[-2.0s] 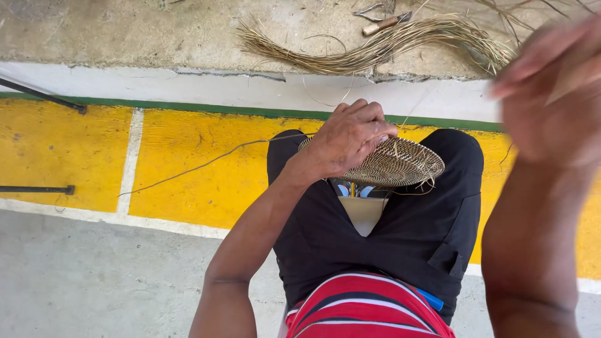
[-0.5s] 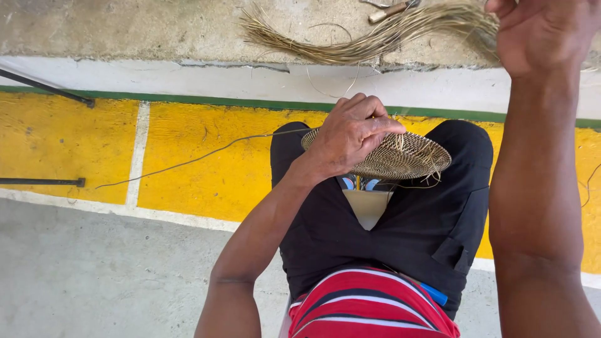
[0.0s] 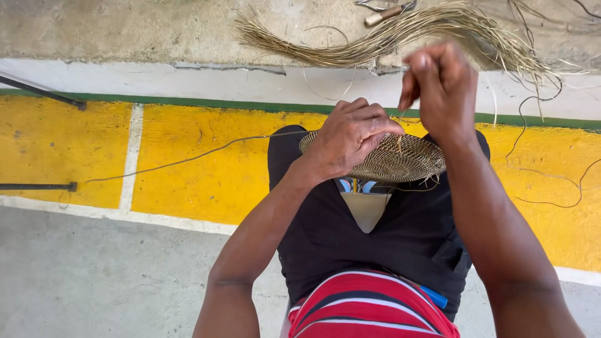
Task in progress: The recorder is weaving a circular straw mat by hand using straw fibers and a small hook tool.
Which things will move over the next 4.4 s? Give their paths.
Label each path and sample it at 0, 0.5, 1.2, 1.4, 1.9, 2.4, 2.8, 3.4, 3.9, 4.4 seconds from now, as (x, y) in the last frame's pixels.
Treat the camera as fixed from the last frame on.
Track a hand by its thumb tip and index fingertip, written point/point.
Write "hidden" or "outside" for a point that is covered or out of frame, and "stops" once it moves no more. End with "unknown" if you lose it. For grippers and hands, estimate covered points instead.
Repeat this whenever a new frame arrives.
pale straw weaving strand: (404, 115) (416, 92) (441, 87) (437, 91) (413, 168) (435, 123) (450, 106) (403, 88) (402, 116) (421, 99)
long dark fiber strand: (193, 159) (219, 162) (216, 157) (211, 154) (217, 161) (222, 156) (214, 152) (222, 161) (223, 165) (214, 156)
left hand: (386, 138)/(401, 132) (386, 135)/(389, 124) (378, 135)/(397, 129) (378, 135)/(398, 127) (378, 144)/(396, 136) (380, 142)/(397, 134) (385, 144)/(399, 134) (378, 136)/(383, 125) (372, 136)/(390, 126) (372, 135)/(392, 125)
right hand: (419, 52)/(414, 64) (487, 25)/(470, 35) (412, 143)/(422, 141) (411, 141)/(420, 140) (417, 118)/(410, 111) (450, 47)/(444, 35) (411, 96)/(403, 98) (460, 14)/(448, 25) (408, 142)/(418, 132) (390, 143)/(392, 138)

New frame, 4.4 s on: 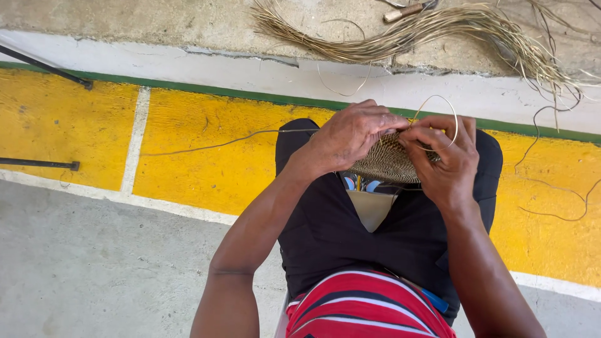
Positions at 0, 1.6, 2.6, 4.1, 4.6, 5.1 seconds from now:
round woven straw mat: (384, 158) (394, 154) (390, 176) (388, 168) stops
pale straw weaving strand: (439, 96) hidden (495, 124) (431, 96) (424, 121) (412, 113)
long dark fiber strand: (224, 144) (251, 153) (151, 204) (288, 224) (283, 226) (279, 227)
left hand: (386, 131)/(407, 121) (388, 134)/(400, 110) (405, 161)/(398, 160) (390, 187)/(399, 170) (385, 183)/(394, 168) (384, 188)/(391, 173)

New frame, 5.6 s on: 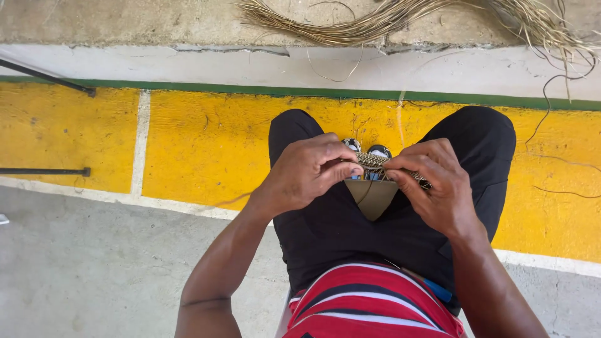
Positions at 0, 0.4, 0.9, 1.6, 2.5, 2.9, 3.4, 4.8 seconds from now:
round woven straw mat: (369, 162) (373, 164) (367, 161) (365, 162) (378, 160) (374, 157) (367, 157) (379, 152)
pale straw weaving strand: (400, 108) (442, 119) (437, 114) (376, 106) (392, 136) (471, 111) (465, 110) (397, 81)
long dark fiber strand: (230, 201) (229, 183) (177, 274) (150, 242) (231, 170) (212, 181) hidden (240, 178)
left hand: (359, 172)/(357, 162) (370, 173)/(374, 156) (364, 160)/(351, 162) (361, 160)/(346, 165) (380, 173)/(370, 164) (385, 176)/(376, 159) (382, 178)/(368, 172) (385, 144)/(383, 134)
right hand: (389, 175)/(390, 163) (385, 170)/(393, 161) (385, 174)/(390, 162) (386, 168)/(386, 161) (394, 178)/(401, 165) (394, 179)/(401, 169) (386, 177)/(402, 170) (418, 141)/(416, 132)

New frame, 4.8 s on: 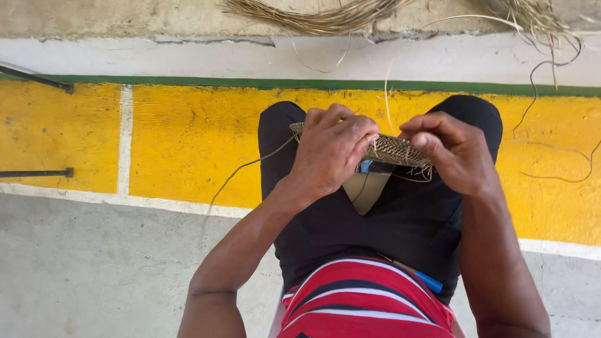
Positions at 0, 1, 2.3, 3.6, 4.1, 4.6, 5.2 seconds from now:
round woven straw mat: (371, 147) (370, 132) stops
pale straw weaving strand: (388, 75) (440, 53) (437, 100) (438, 59) (431, 54) (431, 67) (404, 116)
long dark fiber strand: (230, 176) (226, 150) (214, 154) (227, 140) (221, 149) (217, 150) (233, 149)
left hand: (377, 138)/(375, 129) (376, 108)/(405, 99) (382, 106)/(409, 95) (384, 104)/(403, 95) (385, 106)/(402, 91) (383, 104)/(401, 89) (380, 108)/(403, 97)
right hand: (409, 135)/(407, 126) (489, 127)/(500, 111) (410, 74)/(407, 76) (508, 55)/(497, 55) (408, 108)/(419, 101) (401, 107)/(410, 106) (399, 88)/(392, 86)

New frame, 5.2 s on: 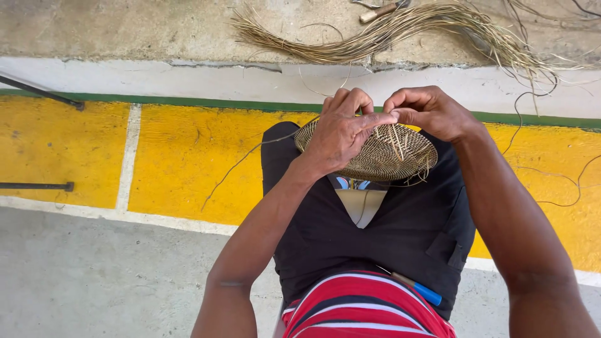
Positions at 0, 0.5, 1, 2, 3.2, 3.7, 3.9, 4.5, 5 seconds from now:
pale straw weaving strand: (396, 139) (427, 129) (389, 89) (409, 87) (410, 102) (396, 137) (389, 136) (383, 89) (398, 92)
long dark fiber strand: (239, 161) (226, 157) (223, 159) (225, 159) (231, 160) (233, 159) (237, 155) (224, 154) (233, 157)
left hand: (376, 131)/(397, 120) (380, 128)/(395, 118) (379, 120)/(392, 114) (378, 125)/(390, 115) (377, 129)/(390, 116) (375, 129)/(391, 121) (373, 128)/(388, 120) (374, 121)/(376, 115) (372, 122)/(382, 116)
right hand: (392, 114)/(386, 112) (394, 101)/(389, 99) (391, 53)/(406, 74) (393, 133)/(400, 128) (387, 132)/(393, 125) (401, 106)/(395, 103) (387, 110)/(381, 110) (382, 81)/(386, 91) (413, 59)/(411, 75)

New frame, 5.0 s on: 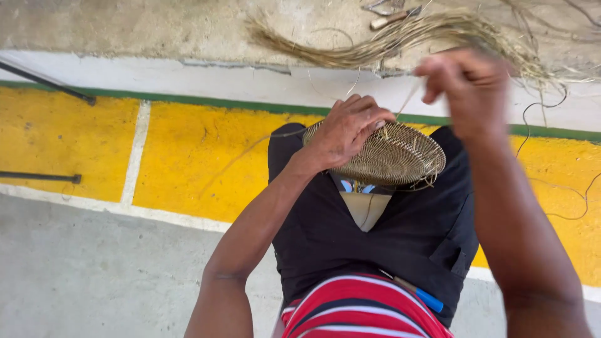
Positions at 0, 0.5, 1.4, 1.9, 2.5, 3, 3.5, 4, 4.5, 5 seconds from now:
pale straw weaving strand: (409, 96) (414, 88) (403, 142) (416, 91) (370, 76) (402, 79) (405, 94) (410, 95) (396, 141) (396, 133)
long dark fiber strand: (242, 154) (240, 156) (234, 154) (243, 151) (241, 154) (240, 151) (236, 152) (229, 151) (236, 153) (243, 154)
right hand: (426, 62)/(423, 79) (400, 132)/(407, 125) (413, 120)/(408, 113) (434, 53)/(430, 50) (391, 77)/(411, 96) (407, 129)/(411, 114) (397, 127)/(406, 120) (396, 124)/(407, 119) (404, 121)/(399, 113) unknown

